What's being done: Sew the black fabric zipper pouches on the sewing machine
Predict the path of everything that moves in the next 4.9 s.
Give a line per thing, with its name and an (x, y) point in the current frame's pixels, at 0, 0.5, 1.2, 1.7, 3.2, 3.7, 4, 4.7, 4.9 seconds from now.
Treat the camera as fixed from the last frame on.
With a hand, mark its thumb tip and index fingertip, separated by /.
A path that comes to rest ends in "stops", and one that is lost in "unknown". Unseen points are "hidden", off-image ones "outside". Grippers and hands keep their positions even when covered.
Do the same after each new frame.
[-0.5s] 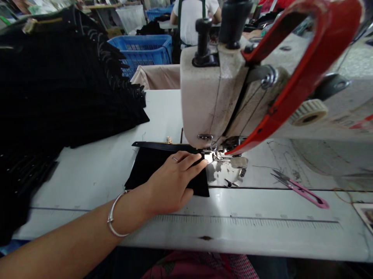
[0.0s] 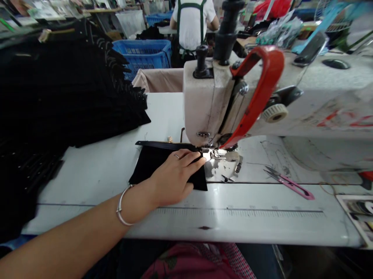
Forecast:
black fabric zipper pouch: (169, 166) (169, 165) (169, 164) (169, 164) (171, 155) stops
left hand: (188, 182)/(206, 161) (190, 182)/(204, 163) (187, 181)/(205, 161) (186, 181)/(206, 163) (196, 177)/(204, 172) (196, 176)/(203, 174) (197, 176)/(204, 174) (198, 176)/(203, 175) (198, 172)/(202, 170)

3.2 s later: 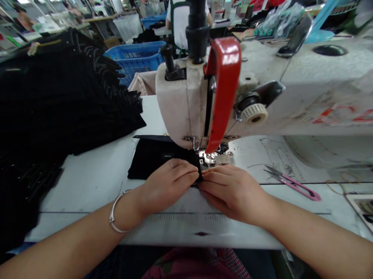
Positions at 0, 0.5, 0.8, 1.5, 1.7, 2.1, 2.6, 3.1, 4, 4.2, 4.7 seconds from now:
black fabric zipper pouch: (166, 159) (166, 159) (167, 159) (166, 158) (166, 158) (166, 158) (165, 156) (167, 152) stops
right hand: (206, 192)/(201, 193) (213, 190)/(207, 190) (210, 191)/(202, 187) (213, 191)/(202, 188) (212, 191)/(201, 185) (211, 192)/(202, 188) (212, 193)/(199, 184) (210, 187)/(201, 178) (215, 186)/(204, 181) (212, 187)/(201, 177) (211, 188)/(198, 174)

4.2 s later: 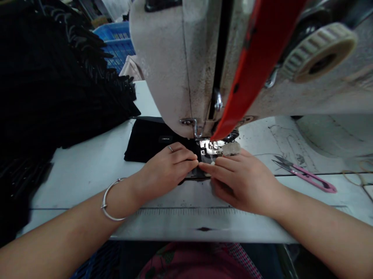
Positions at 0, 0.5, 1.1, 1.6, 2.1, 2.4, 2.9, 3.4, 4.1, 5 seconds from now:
black fabric zipper pouch: (163, 142) (162, 141) (159, 130) (157, 129) (155, 132) (153, 180) (166, 196) (163, 194) (173, 204) (177, 190)
left hand: (193, 167)/(200, 164) (192, 168)/(199, 165) (193, 151)/(198, 152) (185, 144)/(191, 142) (180, 150)/(183, 139) (179, 152)/(180, 154) (185, 163)/(202, 155) (182, 157)/(190, 156) (195, 167)/(200, 163) (168, 238)/(190, 219)
right hand: (215, 179)/(203, 169) (214, 181)/(199, 166) (210, 166)/(200, 152) (211, 165)/(202, 157) (209, 169)/(200, 162) (209, 170)/(200, 162) (207, 174)/(197, 165) (205, 178)/(193, 164) (208, 177)/(206, 174) (211, 238)/(202, 231)

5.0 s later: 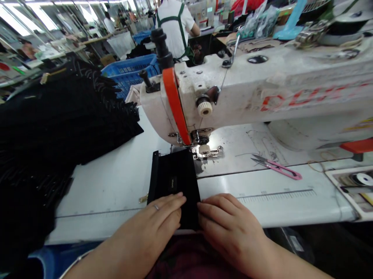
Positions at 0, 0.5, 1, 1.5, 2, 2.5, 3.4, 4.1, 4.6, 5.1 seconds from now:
black fabric zipper pouch: (174, 188) (175, 190) (176, 190) (176, 191) (173, 187) (172, 171) (174, 170) (171, 158) (170, 147) (166, 139)
left hand: (168, 225)/(186, 212) (180, 231)/(197, 215) (183, 234)/(201, 217) (187, 234)/(202, 217) (194, 197)/(201, 182) (192, 184)/(198, 171) (187, 200)/(196, 198) (185, 188)/(194, 187) (185, 171)/(193, 170) (185, 156)/(191, 157)
right hand: (203, 225)/(196, 221) (209, 231)/(202, 231) (210, 235)/(205, 236) (210, 238)/(205, 237) (207, 229)/(197, 229) (201, 216)/(191, 208) (208, 218)/(198, 208) (204, 200)/(194, 194) (202, 183)/(193, 174) (200, 170)/(194, 160)

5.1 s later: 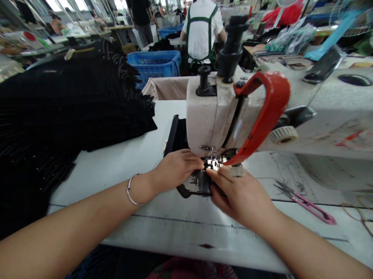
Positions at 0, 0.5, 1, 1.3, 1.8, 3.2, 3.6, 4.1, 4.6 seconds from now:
black fabric zipper pouch: (182, 143) (179, 140) (177, 142) (176, 190) (172, 183) (174, 166) (178, 155) (180, 158) (177, 159)
left hand: (199, 166)/(205, 168) (198, 162)/(204, 163) (197, 164)/(203, 165) (193, 179)/(206, 173) (197, 207)/(208, 189) (200, 190)/(209, 177) (198, 181)/(204, 171) (201, 180)/(204, 178) (202, 181)/(208, 179)
right hand: (214, 186)/(208, 171) (215, 185)/(207, 173) (215, 184)/(207, 172) (216, 184)/(208, 174) (216, 189)/(208, 184) (222, 184)/(209, 178) (229, 175)/(225, 173) (215, 184)/(216, 184) (214, 182)/(210, 185)

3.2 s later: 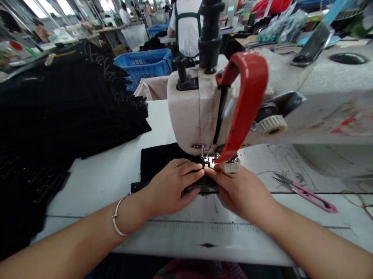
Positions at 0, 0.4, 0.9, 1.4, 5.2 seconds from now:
black fabric zipper pouch: (170, 167) (173, 156) (176, 158) (172, 159) hidden
left hand: (198, 189)/(206, 175) (195, 180)/(201, 170) (198, 179)/(202, 176) (199, 180)/(205, 178) unknown
right hand: (220, 181)/(207, 176) (226, 171)/(222, 170) (213, 182)/(214, 181) (211, 180)/(208, 183) (188, 253)/(179, 247)

